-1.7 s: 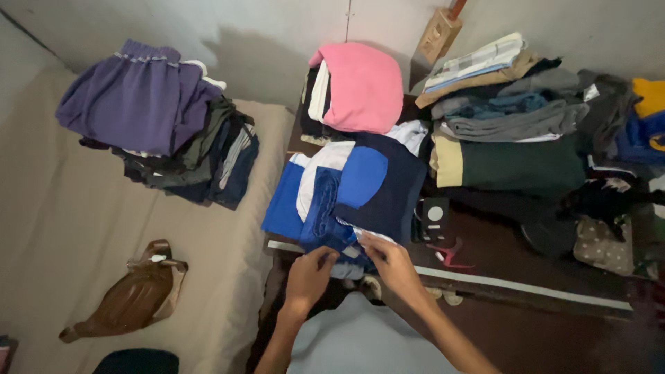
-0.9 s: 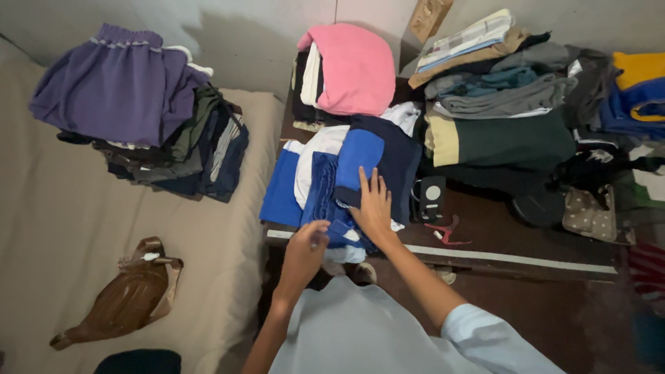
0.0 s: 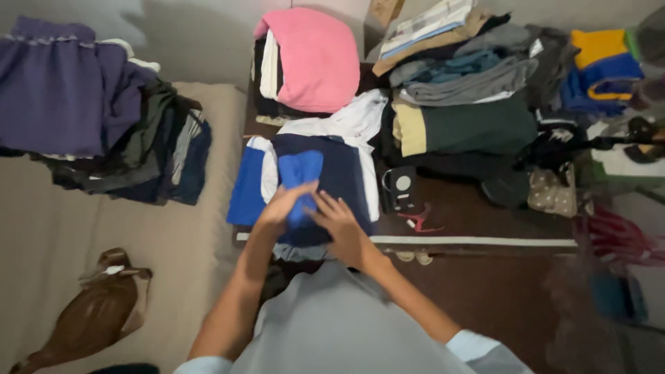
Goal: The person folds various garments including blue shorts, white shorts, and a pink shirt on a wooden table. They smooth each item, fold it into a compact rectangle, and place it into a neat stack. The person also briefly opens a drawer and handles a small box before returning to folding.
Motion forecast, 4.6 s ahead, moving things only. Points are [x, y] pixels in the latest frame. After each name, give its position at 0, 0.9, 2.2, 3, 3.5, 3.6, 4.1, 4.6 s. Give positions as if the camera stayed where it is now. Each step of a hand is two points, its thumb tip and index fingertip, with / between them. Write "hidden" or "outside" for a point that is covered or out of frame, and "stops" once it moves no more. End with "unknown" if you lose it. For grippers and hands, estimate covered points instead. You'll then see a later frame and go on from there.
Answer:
navy shorts with blue panel: [317, 187] [271, 218] [163, 296] [182, 303] [180, 304] [177, 303] [139, 303] [167, 305]
brown leather waist bag: [91, 320] [91, 320] [91, 320] [91, 320] [91, 320] outside outside outside
left hand: [313, 183]/[313, 182] [237, 245]/[211, 230] [167, 340]/[170, 332] [169, 336]/[163, 332] [115, 344]/[108, 339] [115, 341]/[75, 334] [73, 361]/[43, 356] [187, 279]/[179, 272]
right hand: [329, 244]/[306, 207] [302, 191]/[296, 189] [182, 266]/[187, 272] [194, 286]/[190, 294] [190, 286]/[182, 289] [179, 290]/[171, 290] [170, 305]/[172, 280] [252, 318]/[241, 303]

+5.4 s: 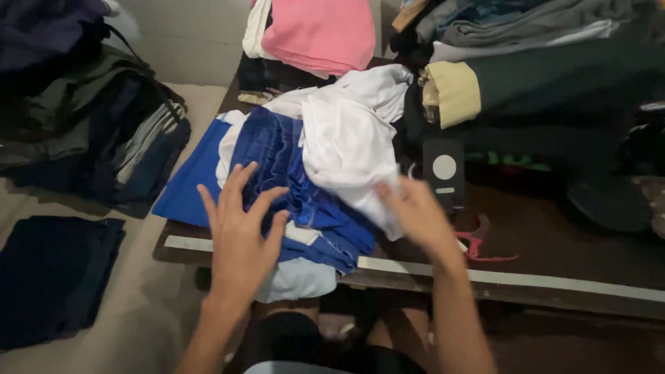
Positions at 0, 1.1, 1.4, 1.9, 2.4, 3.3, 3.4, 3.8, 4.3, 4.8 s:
white garment with pink panel: [351, 156] [316, 187] [304, 208] [263, 295] [150, 359] outside outside outside outside outside
left hand: [287, 213]/[284, 190] [232, 231]/[245, 190] [249, 226]/[287, 206] [171, 267]/[228, 235] [22, 361]/[102, 308] outside outside outside outside outside
right hand: [376, 190]/[376, 203] [225, 249]/[232, 192] [370, 198]/[385, 179] [352, 246]/[320, 213] [228, 287]/[213, 288] outside outside outside outside outside

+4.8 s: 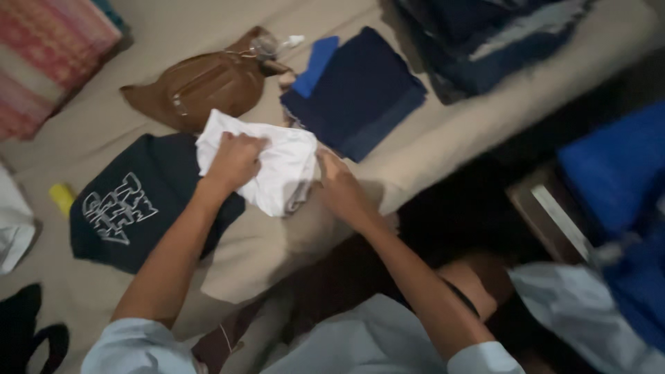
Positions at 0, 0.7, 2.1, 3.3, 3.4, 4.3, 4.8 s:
white garment with pink panel: [262, 163] [253, 168] [482, 215] stops
dark blue elastic-waist shorts: [636, 291] hidden outside outside stops
left hand: [256, 159]/[267, 145] [210, 182]/[201, 183] outside outside outside outside outside
right hand: [313, 182]/[317, 152] [313, 165]/[309, 153] outside outside outside outside outside

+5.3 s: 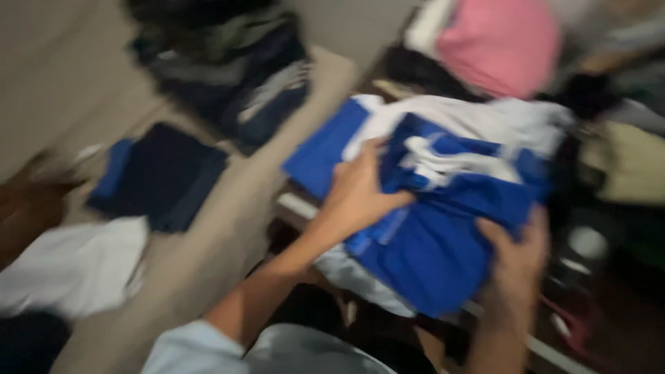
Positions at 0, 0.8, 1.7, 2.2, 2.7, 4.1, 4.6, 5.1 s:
royal blue shorts with white trim: [442, 223] [78, 208] [159, 196] stops
dark blue elastic-waist shorts: [457, 151] [113, 145] [194, 194] stops
white shorts with patterned waistband: [436, 112] [436, 112] [436, 112] [432, 152] [421, 143] [428, 117] [418, 91] [392, 120]
pale blue garment: [359, 280] [359, 280] [382, 254] [366, 257] [416, 317] stops
left hand: [409, 198]/[381, 139] [119, 214]/[105, 202] [297, 189]/[293, 168] [434, 127]/[441, 101] [483, 83]/[470, 79] [416, 31]/outside outside [282, 111]/[308, 89]
right hand: [478, 219]/[513, 187] [156, 173]/[149, 144] [356, 224]/[348, 212] [400, 246]/[414, 230] [438, 198]/[487, 171] [579, 134]/[576, 94] [616, 96]/[632, 71] [522, 151]/[544, 133]

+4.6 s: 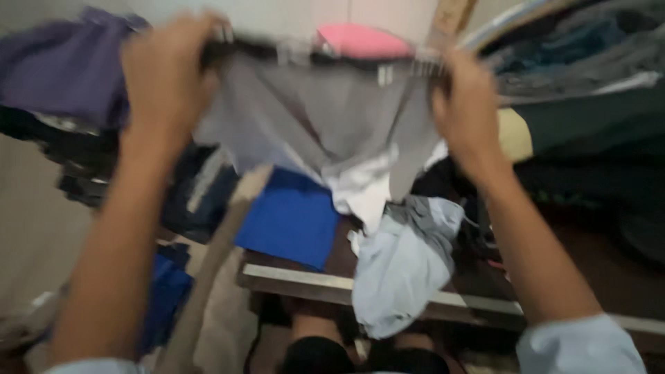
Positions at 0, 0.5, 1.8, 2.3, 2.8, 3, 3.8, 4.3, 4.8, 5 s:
white shorts with patterned waistband: [322, 119] [312, 151] [323, 210] [314, 211] [308, 207] [323, 219] [319, 227] [321, 209] [342, 180] [330, 183]
left hand: [218, 64]/[219, 36] [193, 188]/[208, 161] [182, 173]/[183, 155] [154, 166]/[160, 148] [156, 148]/[161, 137] [222, 149]/[220, 137] [316, 176]/[312, 140] [306, 115]/[275, 92] [293, 192]/[291, 164] [263, 158]/[277, 144]
right hand: [440, 82]/[439, 62] [400, 144]/[407, 125] [419, 104]/[413, 100] [430, 117]/[429, 78] [411, 125]/[417, 102] [377, 138]/[378, 118] [315, 167]/[330, 114] [314, 162]/[320, 102] [353, 104]/[353, 91] [371, 112]/[366, 93]

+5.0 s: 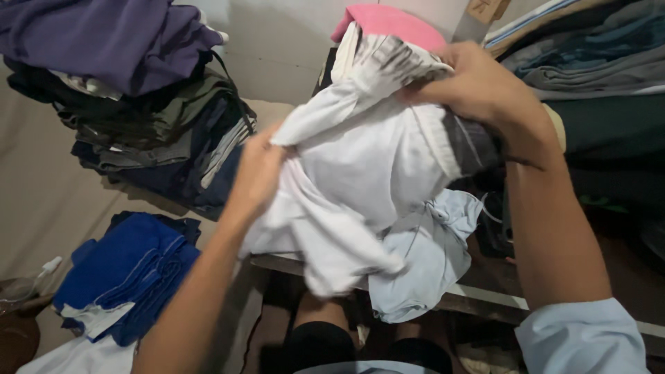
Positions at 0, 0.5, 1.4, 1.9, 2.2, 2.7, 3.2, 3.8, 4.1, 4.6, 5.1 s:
white shorts with patterned waistband: [348, 171] [346, 214] [347, 207] [347, 205] [346, 210] [308, 223] [315, 220] [314, 220] [311, 221] [312, 213] [248, 221]
left hand: [292, 140]/[306, 126] [313, 161]/[320, 149] [270, 157]/[265, 154] [273, 163]/[269, 157] [260, 181]/[268, 186] [249, 205]/[258, 198] [260, 197]/[263, 196] [261, 183]/[249, 179] [267, 196]/[265, 195] [260, 207]/[258, 198] [186, 241]/[202, 220]
right hand: [406, 98]/[401, 79] [447, 143]/[453, 142] [447, 134]/[459, 131] [446, 130]/[460, 124] [423, 139]/[438, 111] [237, 214]/[245, 175] [334, 166]/[332, 148] [348, 131]/[349, 133] [350, 167]/[372, 169] [342, 177]/[335, 170] [257, 183]/[245, 167]

